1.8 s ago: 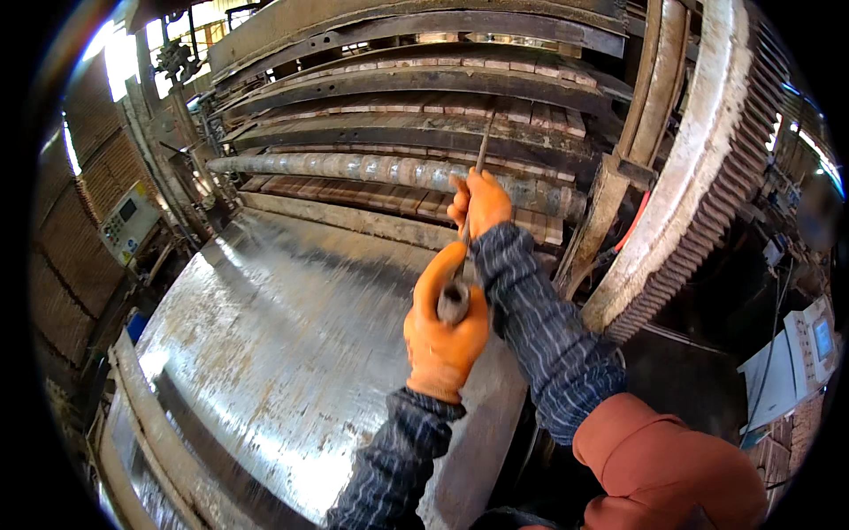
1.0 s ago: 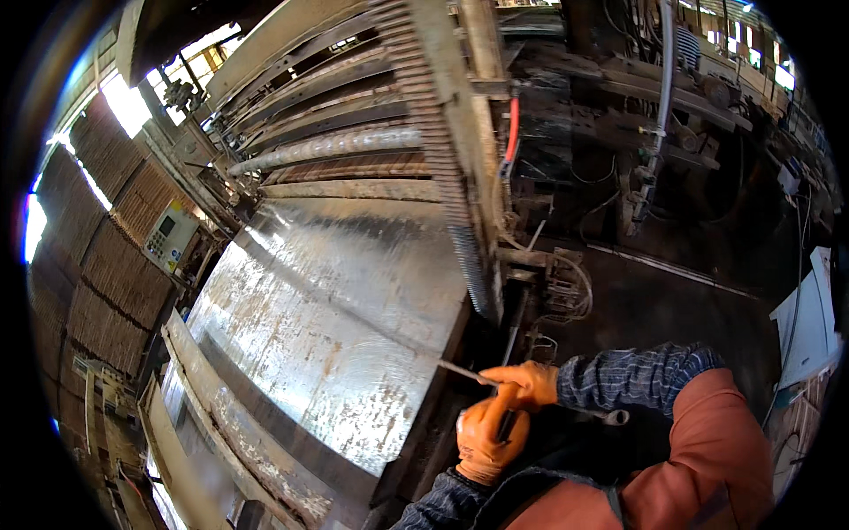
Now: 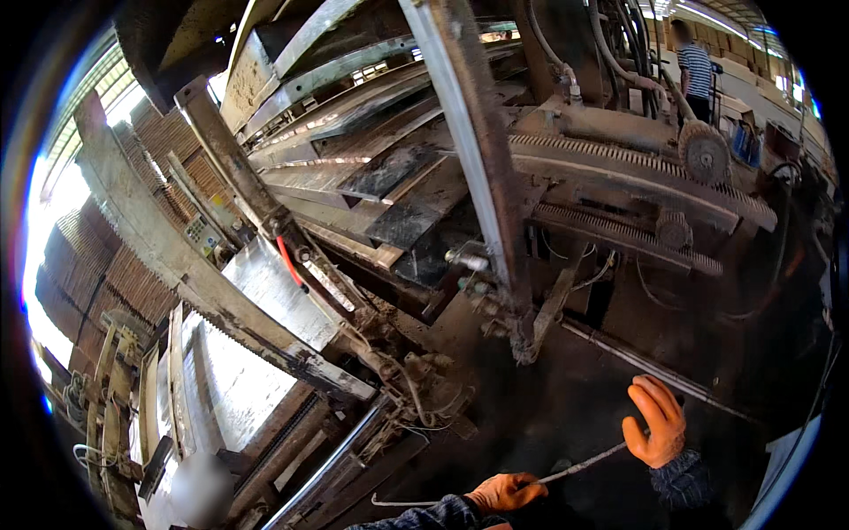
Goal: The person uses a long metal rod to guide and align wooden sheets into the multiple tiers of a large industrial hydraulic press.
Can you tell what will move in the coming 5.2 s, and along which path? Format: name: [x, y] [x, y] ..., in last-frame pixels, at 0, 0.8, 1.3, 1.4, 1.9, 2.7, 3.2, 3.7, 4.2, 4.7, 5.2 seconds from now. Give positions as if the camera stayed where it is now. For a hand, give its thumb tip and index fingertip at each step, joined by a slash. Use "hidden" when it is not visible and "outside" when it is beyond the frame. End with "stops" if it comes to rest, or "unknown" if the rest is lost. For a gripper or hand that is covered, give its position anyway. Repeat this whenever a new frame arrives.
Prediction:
long hooked metal rod: [537, 482] [714, 411] [717, 391] [716, 390] [718, 378] [736, 288] [735, 227] [741, 190] [724, 191] [718, 147] [701, 116]
left hand: [538, 487]/[543, 489] [704, 425]/[694, 426] [702, 405]/[695, 404] [701, 406]/[695, 404] [697, 389]/[691, 375] [609, 448]/[607, 452] [654, 359]/[647, 362] [673, 300]/[660, 303] [674, 228]/[669, 232] [670, 185]/[665, 193] [690, 170]/[686, 175]
right hand: [636, 417]/[640, 387] [777, 361]/[767, 368] [775, 339]/[762, 353] [775, 341]/[762, 355] [754, 372]/[750, 376] [746, 284]/[746, 287] [740, 224]/[740, 228] [751, 195]/[750, 197] [741, 188]/[738, 191] [729, 145]/[729, 148] [709, 115]/[709, 117]

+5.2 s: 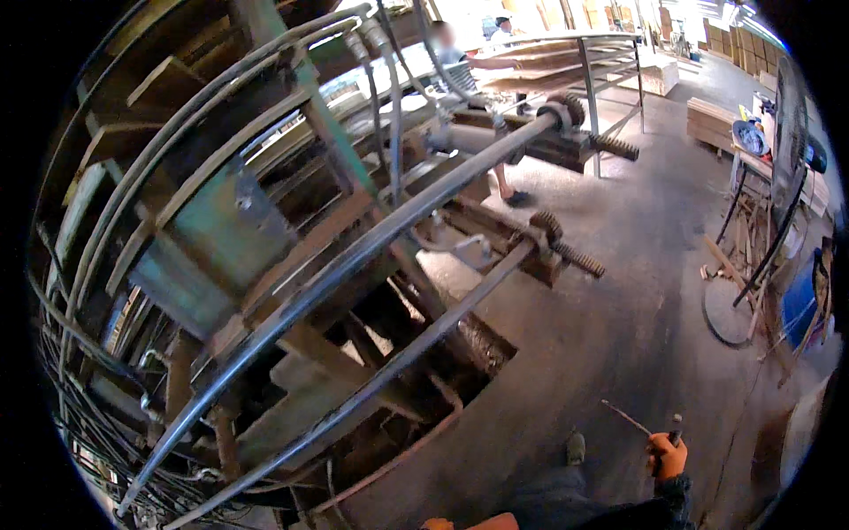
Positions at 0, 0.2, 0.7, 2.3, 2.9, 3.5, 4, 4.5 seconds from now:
long hooked metal rod: [634, 423] [659, 376] [678, 291] [644, 227] [635, 336] [620, 358] [616, 374] [626, 379]
left hand: [465, 514]/[463, 507] [499, 468]/[497, 463] [567, 398]/[563, 398] [674, 354]/[666, 366] [677, 477]/[670, 471] [595, 469]/[584, 468] [592, 464]/[579, 465] [602, 463]/[588, 466]
right hand: [661, 437]/[658, 440] [687, 383]/[684, 389] [695, 288]/[696, 292] [649, 232]/[651, 234] [640, 346]/[643, 345] [624, 368]/[627, 368] [622, 381]/[626, 377] [633, 385]/[635, 381]

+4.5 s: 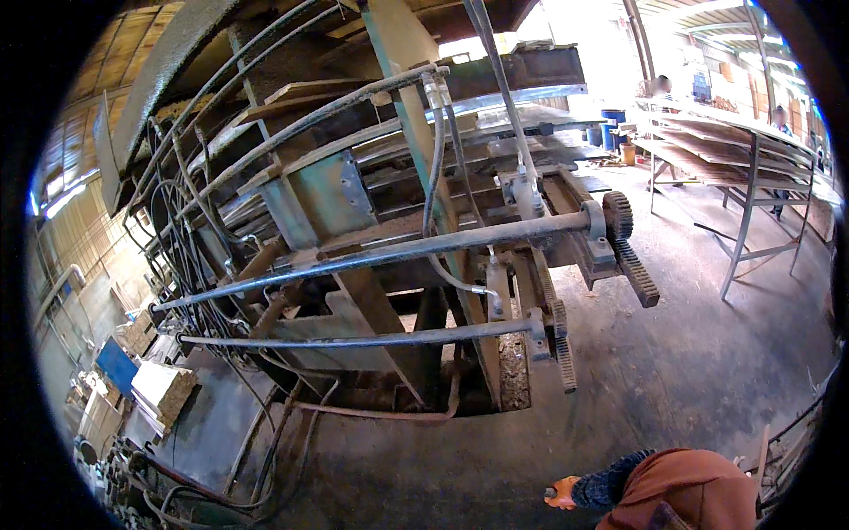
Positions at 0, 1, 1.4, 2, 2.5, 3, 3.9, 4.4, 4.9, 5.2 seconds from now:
long hooked metal rod: [548, 494] [549, 483] [514, 476] [326, 414] [227, 397] [210, 389] [209, 392] [197, 389] [180, 381] [167, 368]
left hand: [460, 529]/[454, 522] outside outside outside [239, 498]/[242, 497] [190, 448]/[195, 450] [170, 416]/[171, 415] [179, 414]/[180, 414] [163, 380]/[166, 378] [165, 368]/[168, 361]
right hand: [545, 504]/[554, 503] [540, 486]/[551, 488] [510, 465]/[516, 470] [323, 412]/[330, 415] [232, 389]/[236, 392] [210, 388]/[215, 390] [209, 391]/[211, 395] [196, 389]/[198, 392] [179, 378]/[182, 381] [167, 368]/[169, 372]

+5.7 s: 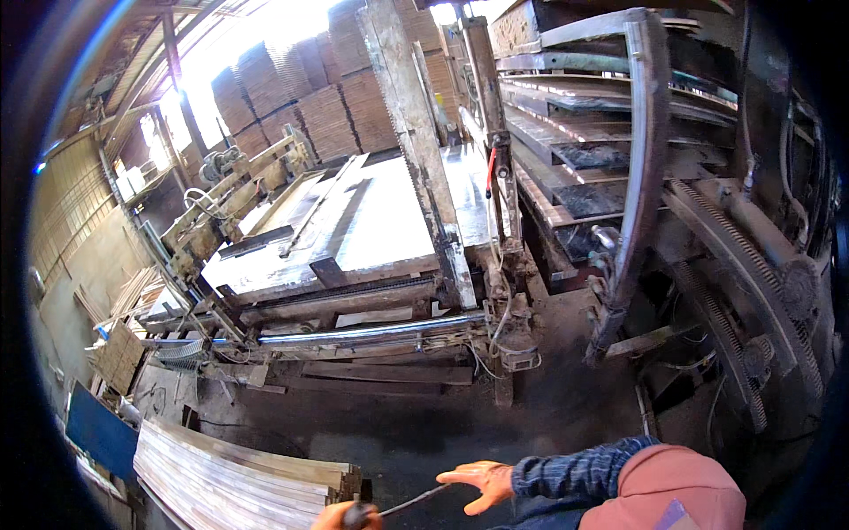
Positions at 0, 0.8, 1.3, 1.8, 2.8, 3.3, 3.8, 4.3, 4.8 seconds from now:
long hooked metal rod: [422, 497] [347, 219] [387, 142] [399, 119] [411, 98] [418, 100] [421, 103] [410, 105] [410, 106]
left hand: [374, 519]/[368, 509] [261, 318]/[269, 310] [361, 170]/[366, 165] [373, 137]/[377, 133] [373, 107]/[378, 105] [383, 112]/[387, 110] [387, 116]/[391, 114] [372, 120]/[377, 117] [373, 122]/[378, 119]
right hand: [467, 501]/[443, 474] [347, 216]/[341, 204] [393, 130]/[397, 126] [408, 111]/[412, 109] [416, 103]/[418, 101] [425, 107]/[426, 103] [426, 106]/[430, 106] [418, 111]/[420, 110] [418, 111]/[420, 111]

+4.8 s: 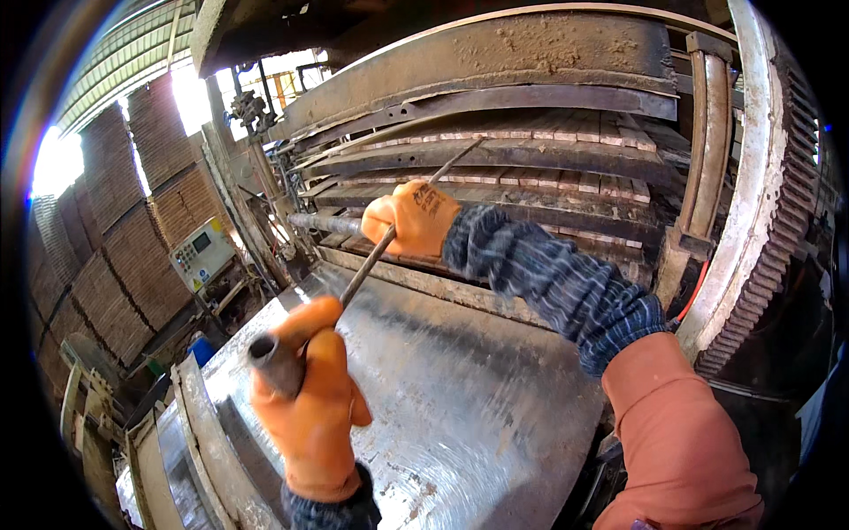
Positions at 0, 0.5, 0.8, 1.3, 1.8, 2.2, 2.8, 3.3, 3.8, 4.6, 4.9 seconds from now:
long hooked metal rod: [398, 224] [408, 235] [406, 227] [418, 244] [432, 239] [449, 249] [486, 257] [516, 250] [518, 264] [567, 258] [587, 262]
left hand: [321, 345]/[322, 320] [332, 369]/[331, 337] [358, 341]/[352, 313] [318, 402]/[317, 367] [356, 385]/[350, 349] [355, 411]/[352, 376] [385, 427]/[381, 391] [423, 408]/[418, 368] [417, 445]/[411, 405] [463, 438]/[461, 397] [483, 424]/[484, 385]
right hand: [372, 236]/[379, 234] [385, 249]/[388, 240] [387, 243]/[390, 235] [386, 247]/[393, 244] [412, 239]/[423, 238] [414, 240]/[427, 241] [443, 240]/[457, 239] [469, 237]/[485, 236] [462, 250]/[481, 247] [514, 233]/[520, 239] [544, 228]/[559, 245]

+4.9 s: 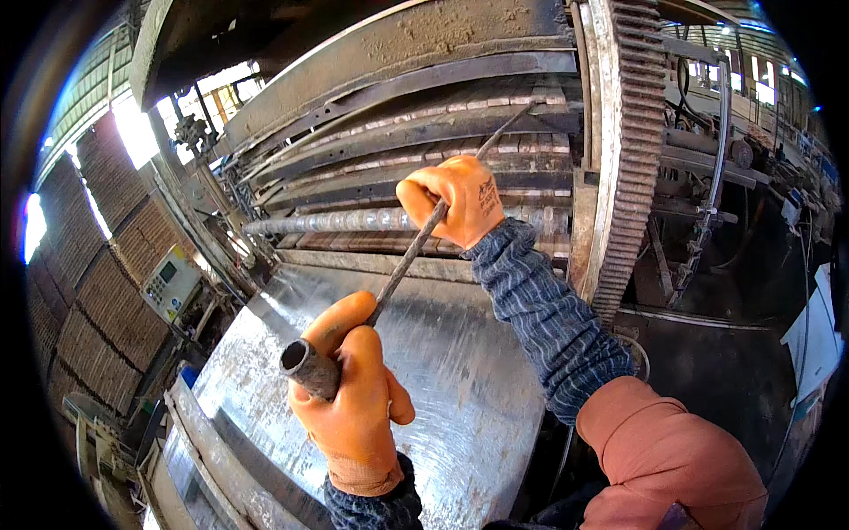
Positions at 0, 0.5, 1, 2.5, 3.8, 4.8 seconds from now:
long hooked metal rod: [443, 207] [470, 206] [426, 228] [285, 196] [271, 214] [266, 219]
left hand: [365, 345]/[363, 314] [414, 376]/[398, 331] [394, 406]/[379, 369] [251, 252]/[254, 242] [239, 270]/[241, 258] [242, 270]/[245, 258]
right hand: [416, 189]/[433, 200] [433, 183]/[434, 185] [394, 210]/[399, 214] [264, 211]/[278, 207] [256, 222]/[270, 216] [253, 224]/[268, 219]

